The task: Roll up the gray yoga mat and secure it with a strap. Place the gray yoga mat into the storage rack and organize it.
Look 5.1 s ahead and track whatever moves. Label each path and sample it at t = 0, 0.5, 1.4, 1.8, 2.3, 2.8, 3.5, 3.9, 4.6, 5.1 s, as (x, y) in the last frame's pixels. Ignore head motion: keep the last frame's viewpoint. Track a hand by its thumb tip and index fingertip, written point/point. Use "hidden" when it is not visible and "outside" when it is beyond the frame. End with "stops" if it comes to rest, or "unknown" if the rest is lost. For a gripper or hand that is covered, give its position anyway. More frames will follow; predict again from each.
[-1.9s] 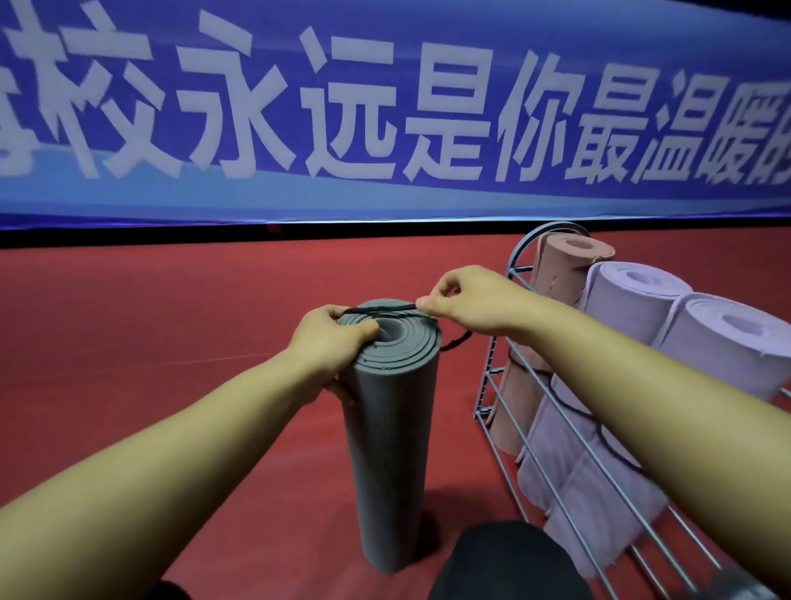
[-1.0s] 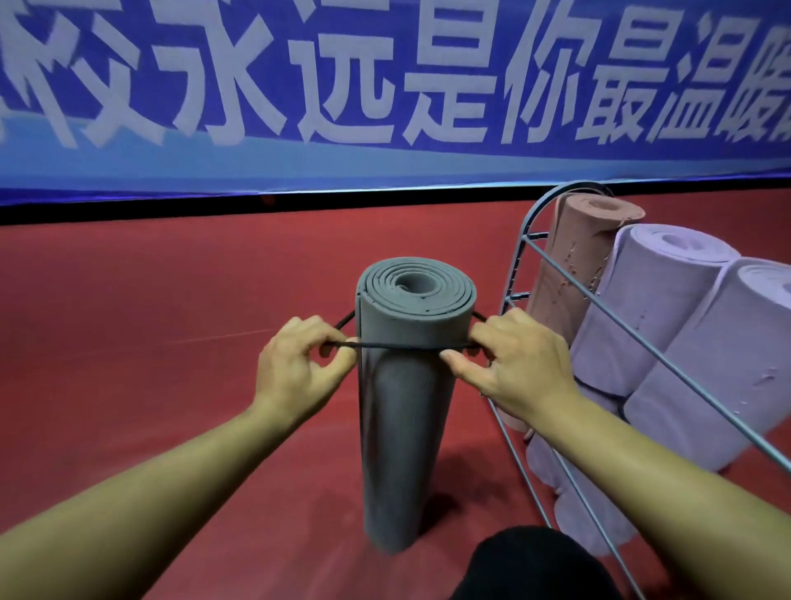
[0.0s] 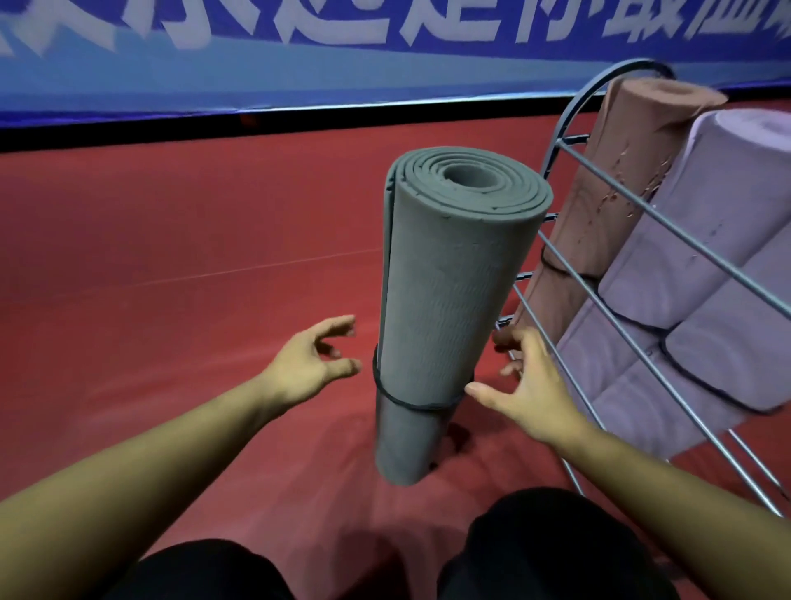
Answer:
gray rolled yoga mat: (439, 315) (424, 193) hidden hidden hidden hidden outside outside outside outside
black elastic strap: (414, 406) (414, 406) outside outside outside outside hidden hidden hidden hidden
lavender rolled yoga mat: (729, 359) (729, 359) (729, 359) (729, 359) (729, 359) (729, 359) (729, 359) (729, 359) (756, 323) (759, 302)
left hand: (364, 367)/(357, 321) (403, 301)/(408, 256) unknown
right hand: (467, 385)/(490, 334) (426, 306)/(458, 248) unknown

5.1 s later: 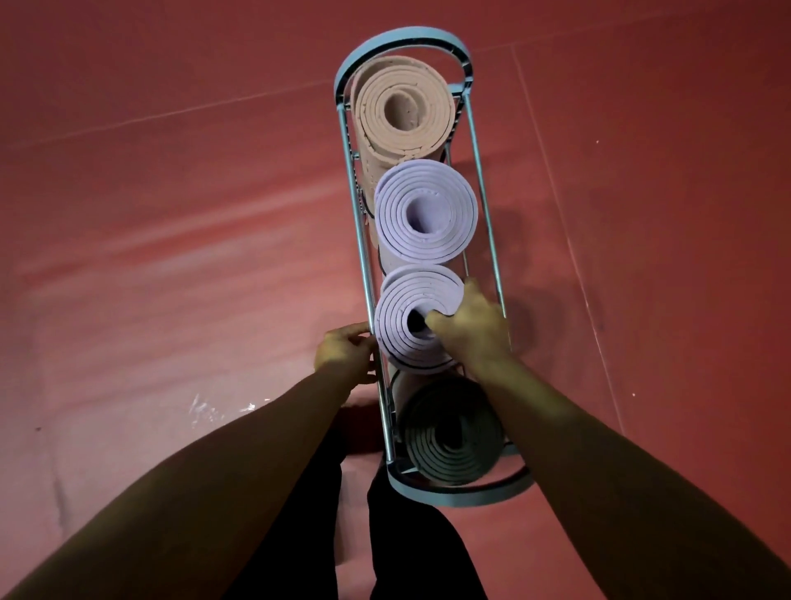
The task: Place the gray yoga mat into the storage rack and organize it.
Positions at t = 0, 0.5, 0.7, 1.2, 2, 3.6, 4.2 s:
lavender rolled yoga mat: (424, 216) (415, 212) (400, 217) (410, 227) stops
salmon pink rolled yoga mat: (402, 115) (402, 115) (402, 115) (402, 115) (381, 108) (391, 133) (391, 133)
light blue metal storage rack: (429, 272) (429, 272) (429, 272) (429, 272) (429, 272) (424, 291) (429, 287)
left hand: (377, 341)/(382, 329) (363, 255)/(360, 247) (360, 256)/(363, 247) (341, 159)/(349, 179) (416, 153)/(326, 87) (364, 212)/(360, 202) (353, 216)/(362, 214)
right hand: (426, 313)/(456, 296) (419, 214)/(441, 187) (412, 213)/(427, 183) (422, 120)/(459, 147) (394, 104)/(419, 84) (488, 237)/(475, 226) (482, 217)/(480, 210)

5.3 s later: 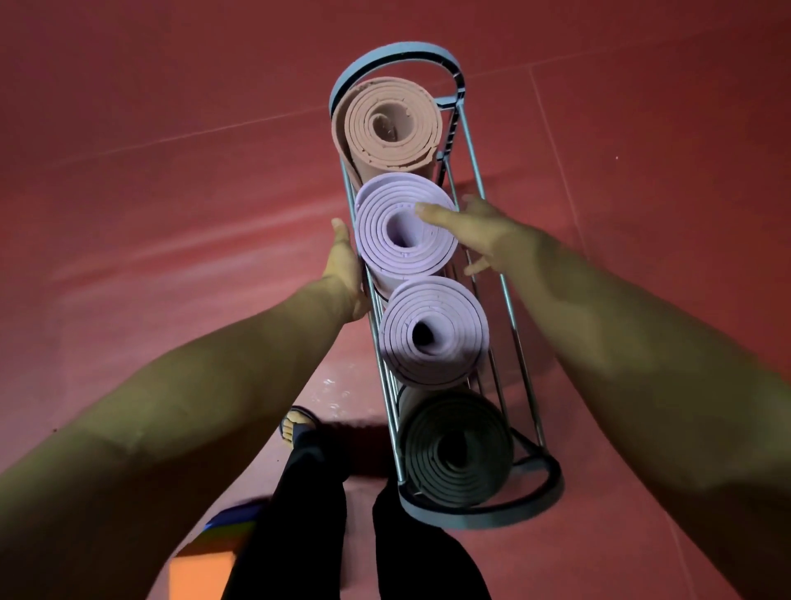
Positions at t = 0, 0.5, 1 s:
left hand: (345, 219)/(400, 245) (358, 303)/(405, 325) (353, 360)/(375, 367)
right hand: (410, 213)/(443, 211) (442, 324)/(450, 310) (465, 411)/(468, 398)

